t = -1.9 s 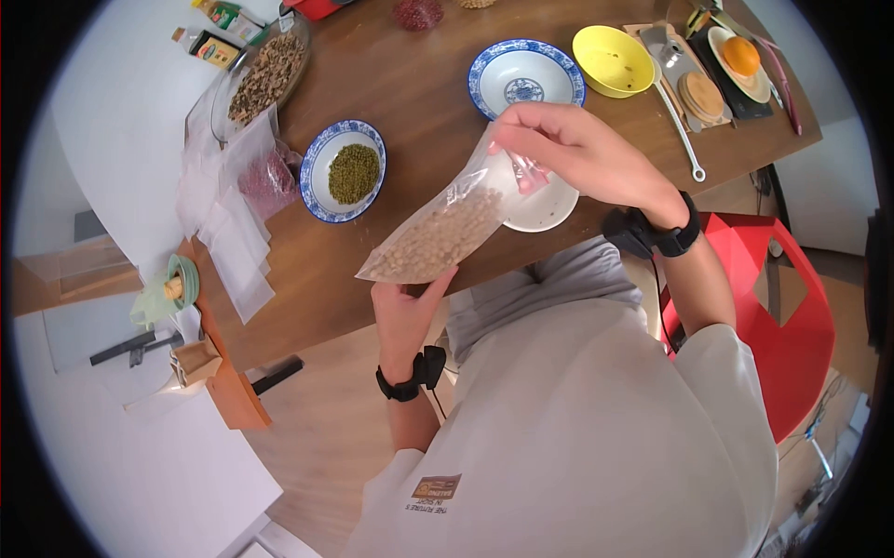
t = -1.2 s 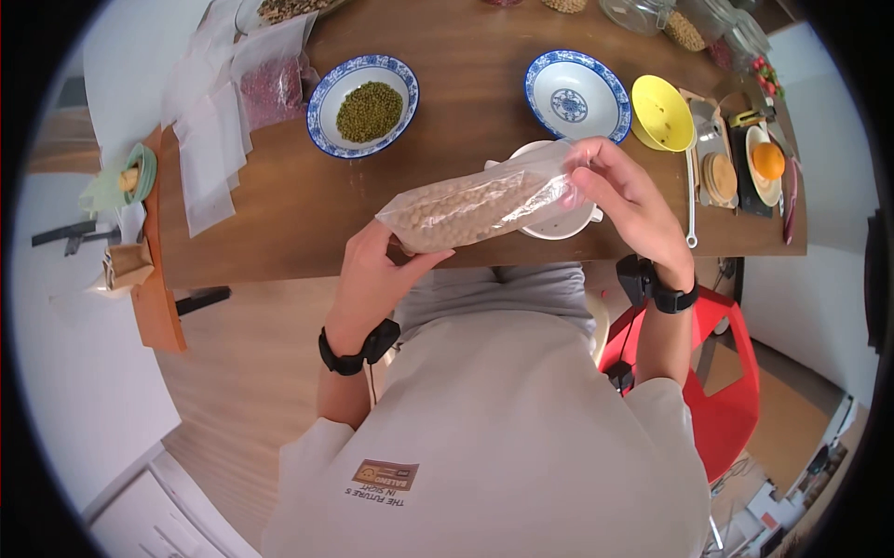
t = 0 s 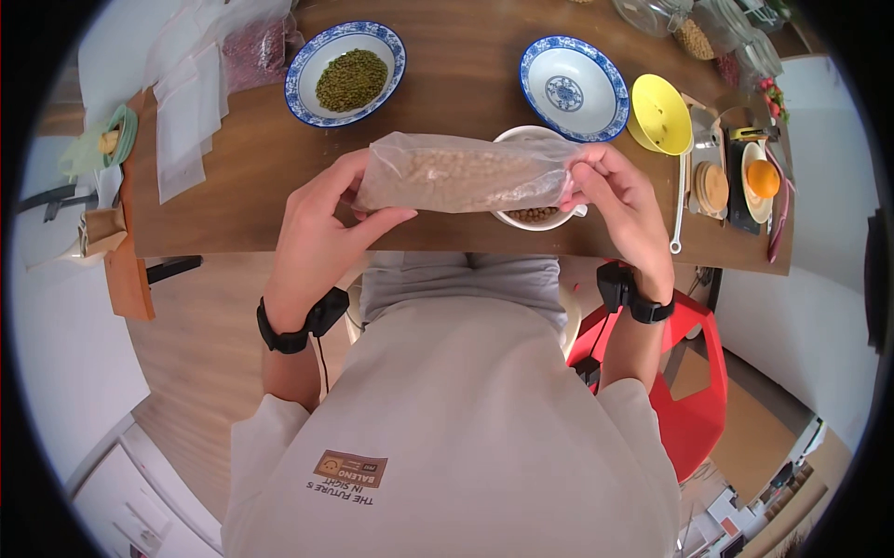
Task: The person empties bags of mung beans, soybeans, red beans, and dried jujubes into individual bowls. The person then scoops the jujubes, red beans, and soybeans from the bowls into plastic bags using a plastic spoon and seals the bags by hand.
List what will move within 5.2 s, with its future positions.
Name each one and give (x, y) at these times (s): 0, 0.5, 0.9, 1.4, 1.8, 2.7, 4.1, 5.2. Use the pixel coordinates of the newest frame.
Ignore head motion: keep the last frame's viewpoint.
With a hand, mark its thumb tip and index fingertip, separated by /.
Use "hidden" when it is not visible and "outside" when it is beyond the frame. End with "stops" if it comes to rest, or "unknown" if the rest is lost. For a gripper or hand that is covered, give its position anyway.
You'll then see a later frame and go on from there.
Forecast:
clear zip bag for soybeans: (467, 174) (495, 159) (500, 151) (530, 151) (523, 144) (581, 136) (545, 105) (517, 131)
left hand: (409, 215)/(389, 157) (421, 182)/(405, 130) (401, 168)/(387, 121) (424, 156)/(415, 108) (369, 135)/(374, 116) (424, 71)/(433, 58) (385, 111)/(381, 77) (417, 142)/(428, 135)
right hand: (577, 168)/(562, 165) (594, 171)/(577, 171) (581, 175)/(567, 173) (596, 182)/(583, 178) (579, 180)/(566, 179) (588, 191)/(574, 193) (602, 137)/(593, 129) (613, 135)/(599, 144)

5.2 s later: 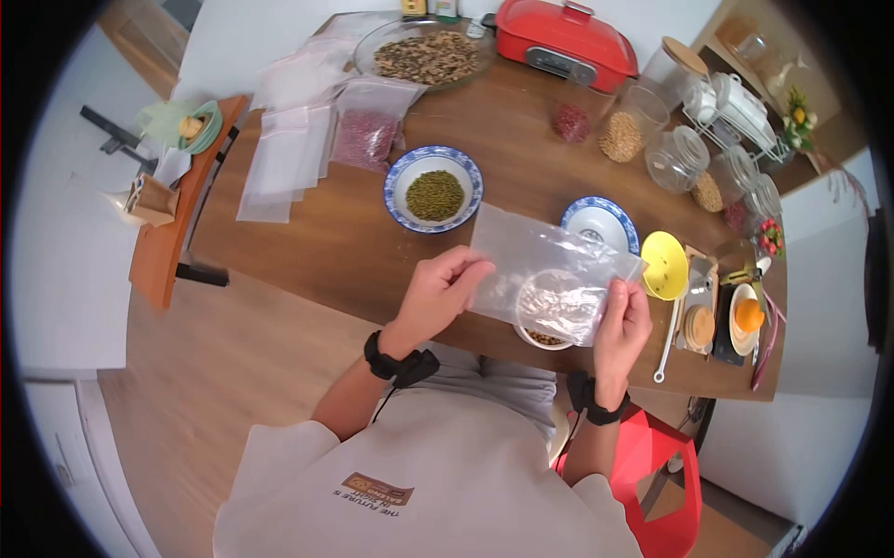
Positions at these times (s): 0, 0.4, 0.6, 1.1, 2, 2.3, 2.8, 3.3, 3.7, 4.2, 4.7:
clear zip bag for soybeans: (552, 275) (509, 307) (418, 254) (258, 193) (266, 191) (259, 198) stops
white two-handled bowl: (550, 310) (550, 310) (550, 310) (550, 310) (542, 303) (532, 277) (520, 224) (520, 209) stops
blue-and-white patterned bowl: (599, 234) (599, 234) (599, 234) (599, 234) (599, 234) (599, 234) (599, 234) (599, 234) (599, 234) (600, 245) (578, 297)
left hand: (482, 265)/(490, 262) (439, 276)/(450, 273) (325, 246)/(341, 245) (242, 217)/(216, 213) (288, 231)/(269, 199) (367, 253)/(365, 222) (402, 246)/(397, 208) (401, 247)/(397, 208) (398, 245)/(395, 208) (398, 243)/(390, 202) (414, 229)/(415, 207)
right hand: (616, 283)/(606, 289) (582, 303)/(576, 304) (592, 319)/(580, 309) (625, 332)/(614, 327) (558, 352)/(564, 343) (530, 331)/(534, 325) (522, 275)/(524, 276) (523, 258)/(526, 261) (578, 284)/(562, 293) (612, 282)/(588, 297) (599, 331)/(585, 356)

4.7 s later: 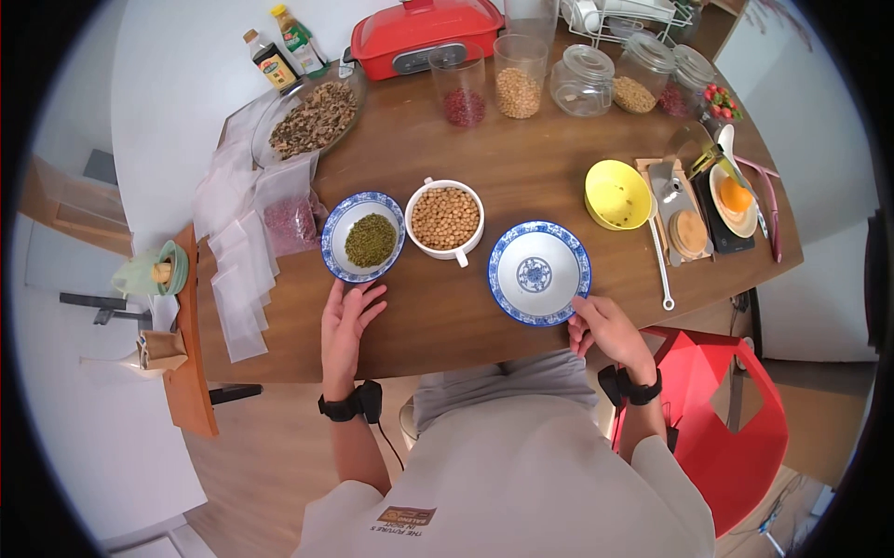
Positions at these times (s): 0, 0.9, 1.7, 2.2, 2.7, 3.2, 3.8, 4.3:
clear zip bag for red beans: (288, 209) (288, 209) (288, 209) (294, 206) (291, 209) (263, 257) (379, 331) (438, 340)
left hand: (356, 289)/(354, 267) (338, 269)/(348, 259) (333, 272)/(345, 266) (272, 198)/(273, 185) (273, 187)/(274, 179) (231, 255)/(225, 252) (357, 331)/(358, 329) (418, 346)/(430, 340)
right hand: (575, 296)/(573, 326) (580, 297)/(578, 330) (570, 306)/(574, 339) (563, 340)/(572, 353) (588, 340)/(586, 351) (557, 372)/(558, 373) (436, 374)/(428, 363) (442, 359)/(443, 354)

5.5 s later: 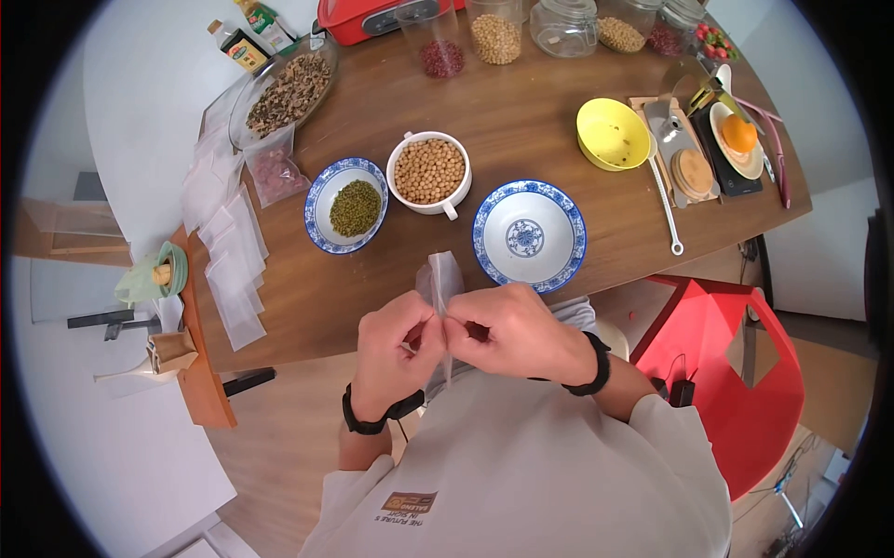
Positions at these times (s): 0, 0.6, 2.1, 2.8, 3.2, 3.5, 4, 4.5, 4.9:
clear zip bag for red beans: (443, 300) (434, 304) (449, 276) (450, 274) (454, 272) (455, 271) (459, 263) (462, 258) (466, 256)
left hand: (431, 320)/(426, 329) (390, 307)/(384, 317) (478, 320)/(441, 247) (459, 320)/(436, 285) (449, 315)/(430, 285) (449, 314)/(425, 279) (448, 311)/(425, 272) (442, 307)/(423, 274) (441, 305)/(421, 271)
right hand: (453, 330)/(471, 331) (471, 326)/(497, 314) (427, 264)/(442, 260) (481, 218)/(490, 233) (504, 213)/(506, 227) (508, 212)/(515, 230) (519, 204)/(524, 228) (528, 203)/(526, 225) (533, 203)/(531, 225)

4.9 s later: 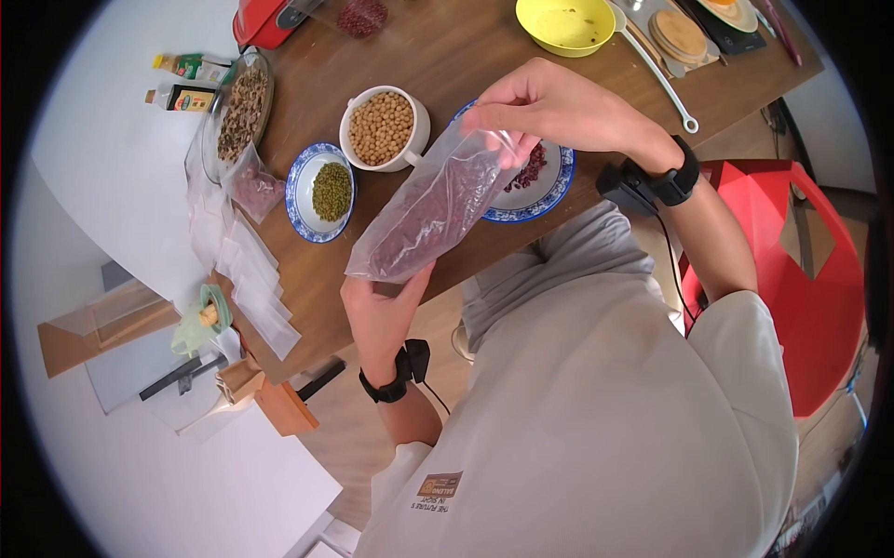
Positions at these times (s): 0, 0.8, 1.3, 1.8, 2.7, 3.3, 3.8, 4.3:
clear zip bag for red beans: (432, 202) (429, 201) (422, 203) (417, 204) (409, 195) (427, 174) (414, 175) (423, 164)
left hand: (428, 262)/(397, 232) (417, 262)/(385, 232) (403, 267)/(373, 236) (396, 267)/(369, 242) (379, 261)/(353, 238) (390, 235)/(367, 212) (372, 227)/(350, 206) (369, 212)/(350, 196)
right hand: (471, 119)/(486, 145) (474, 119)/(494, 148) (470, 120)/(491, 149) (469, 118)/(490, 148) (476, 110)/(494, 145) (501, 97)/(521, 130) (491, 102)/(503, 135) (504, 97)/(523, 130)

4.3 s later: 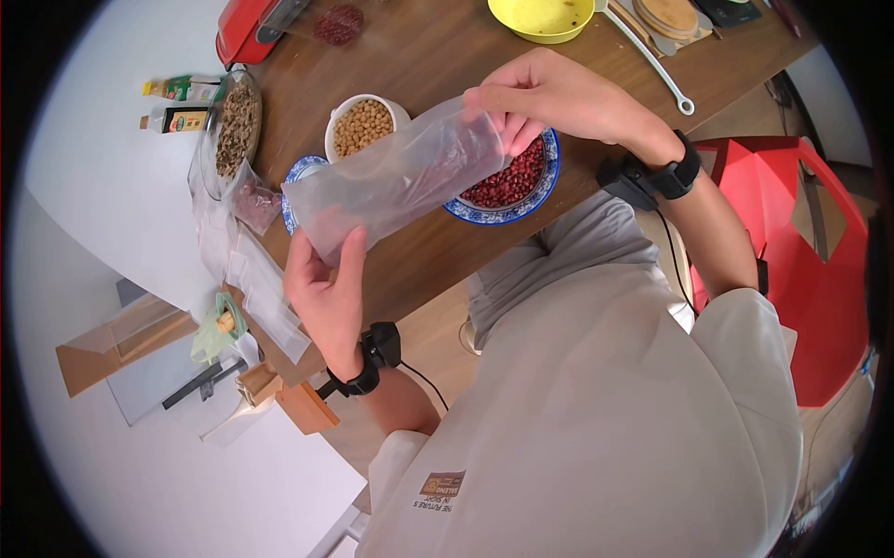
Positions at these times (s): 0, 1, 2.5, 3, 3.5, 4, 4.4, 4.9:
clear zip bag for red beans: (397, 177) (400, 170) (387, 167) (383, 175) (388, 182) (369, 167) (365, 175) (377, 181)
left hand: (351, 228)/(332, 214) (357, 222)/(331, 199) (301, 262)/(298, 256) (298, 276)/(291, 269) (309, 279)/(300, 272) (277, 247)/(284, 240) (275, 259)/(279, 250) (293, 270)/(291, 263)
right hand: (471, 100)/(497, 131) (482, 94)/(499, 125) (488, 81)/(489, 115) (485, 86)/(482, 118) (485, 97)/(484, 125) (474, 84)/(488, 119) (473, 87)/(483, 122) (491, 90)/(507, 128)

